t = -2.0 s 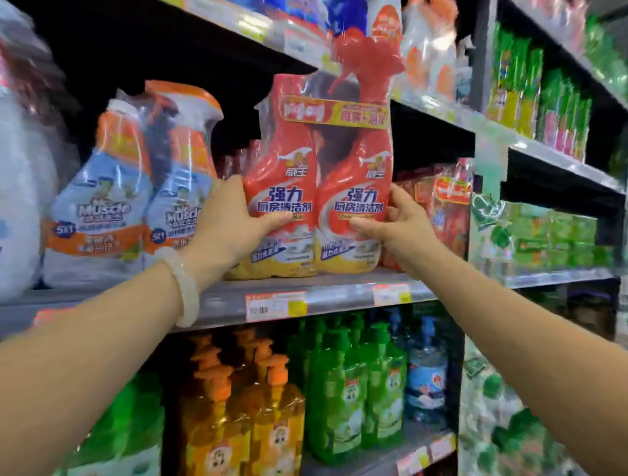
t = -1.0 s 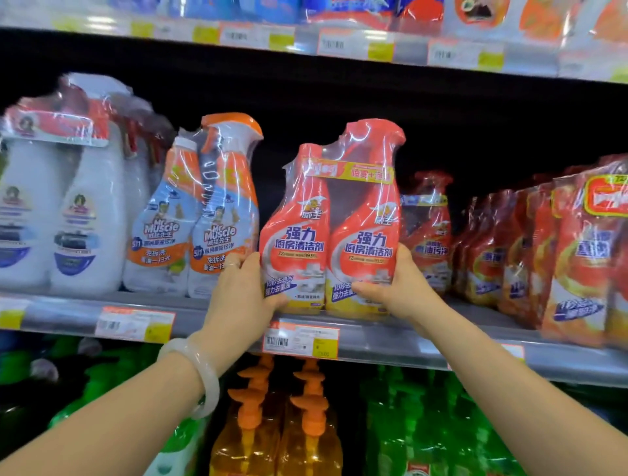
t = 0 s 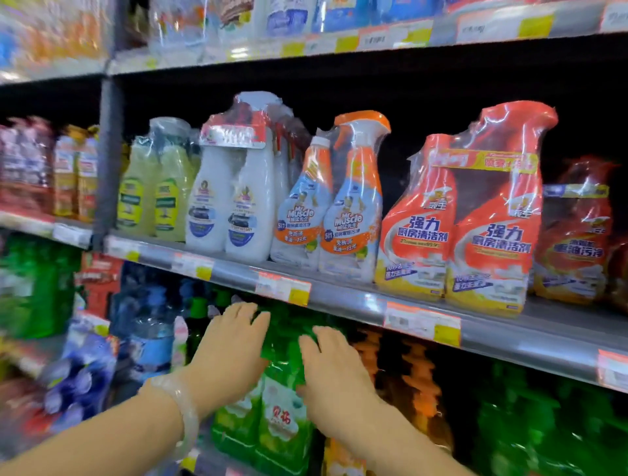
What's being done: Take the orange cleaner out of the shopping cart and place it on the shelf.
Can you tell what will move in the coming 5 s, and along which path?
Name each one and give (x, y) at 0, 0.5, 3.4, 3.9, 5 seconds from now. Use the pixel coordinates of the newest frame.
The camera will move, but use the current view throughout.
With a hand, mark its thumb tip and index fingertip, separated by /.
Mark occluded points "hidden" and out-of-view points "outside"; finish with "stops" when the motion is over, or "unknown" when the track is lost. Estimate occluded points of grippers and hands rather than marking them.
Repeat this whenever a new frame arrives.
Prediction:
left hand: (253, 411)/(250, 346) outside outside outside outside
right hand: (300, 382)/(301, 330) outside outside outside outside

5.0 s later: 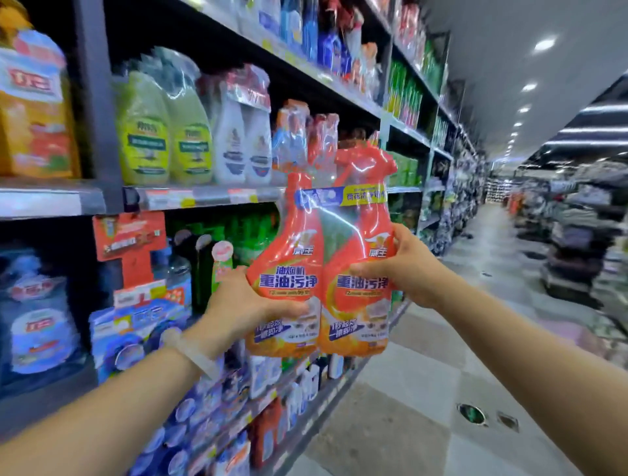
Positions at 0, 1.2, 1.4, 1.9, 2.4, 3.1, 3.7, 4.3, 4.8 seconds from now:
orange degreaser twin pack with blue-yellow band: (326, 257) (379, 168) (372, 155) (357, 152) (352, 154) (350, 157) (345, 157) (333, 157) (329, 157)
left hand: (310, 312)/(285, 284) (377, 187)/(363, 181) (373, 174)/(355, 167) (354, 166)/(340, 161) (349, 167)/(338, 161) (340, 179)/(336, 155) (335, 180)/(325, 168) (326, 175)/(315, 166) (323, 176)/(309, 168)
right hand: (351, 272)/(365, 236) (387, 174)/(391, 162) (380, 162)/(384, 151) (361, 158)/(361, 145) (352, 160)/(349, 151) (346, 169)/(356, 151) (340, 179)/(352, 158) (329, 178)/(336, 166) (327, 178)/(331, 166)

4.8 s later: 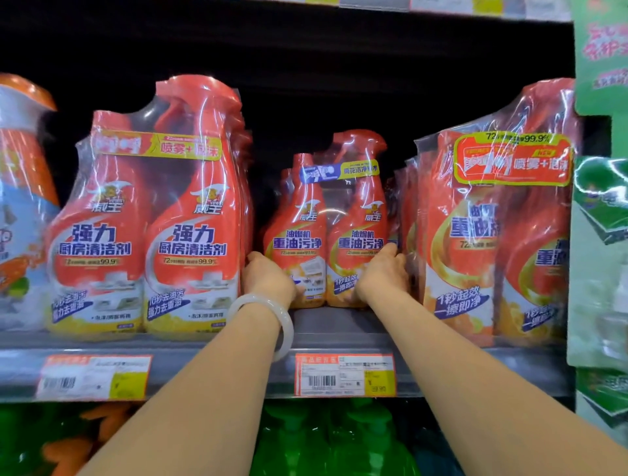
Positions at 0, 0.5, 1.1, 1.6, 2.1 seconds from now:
left hand: (306, 285)/(258, 263) (293, 285)/(266, 266) (313, 294)/(274, 277) (238, 298)/(236, 261) unknown
right hand: (345, 288)/(385, 251) (345, 288)/(387, 257) (343, 293)/(384, 264) (286, 305)/(301, 260) unknown

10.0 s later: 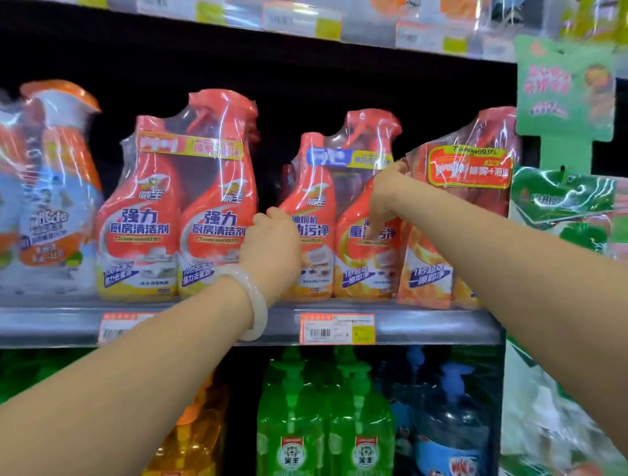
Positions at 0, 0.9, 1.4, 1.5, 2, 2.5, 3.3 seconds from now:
orange degreaser twin pack with blue-yellow band: (337, 211) (326, 212) (324, 214) (324, 213) (336, 211) hidden hidden
left hand: (308, 260)/(273, 221) (296, 256)/(269, 219) (287, 269)/(266, 228) (288, 269)/(266, 230) (256, 266)/(256, 253) unknown
right hand: (364, 232)/(377, 194) (343, 254)/(374, 223) (332, 287)/(377, 253) (333, 286)/(380, 250) (287, 274)/(294, 239) outside unknown

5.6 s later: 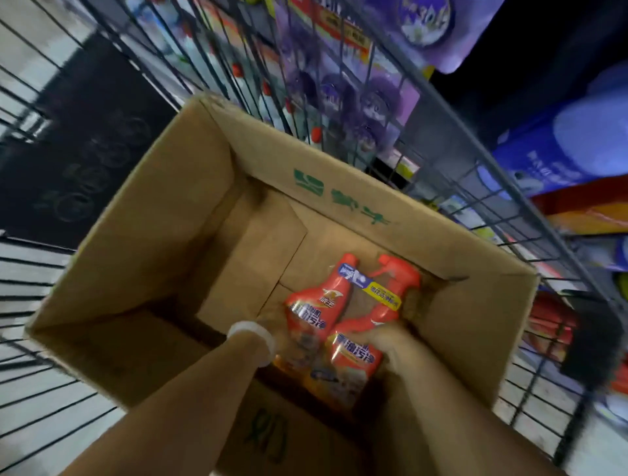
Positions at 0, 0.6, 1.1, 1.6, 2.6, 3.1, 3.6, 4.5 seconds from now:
orange degreaser twin pack with blue-yellow band: hidden (294, 325) (450, 426) hidden hidden hidden hidden hidden

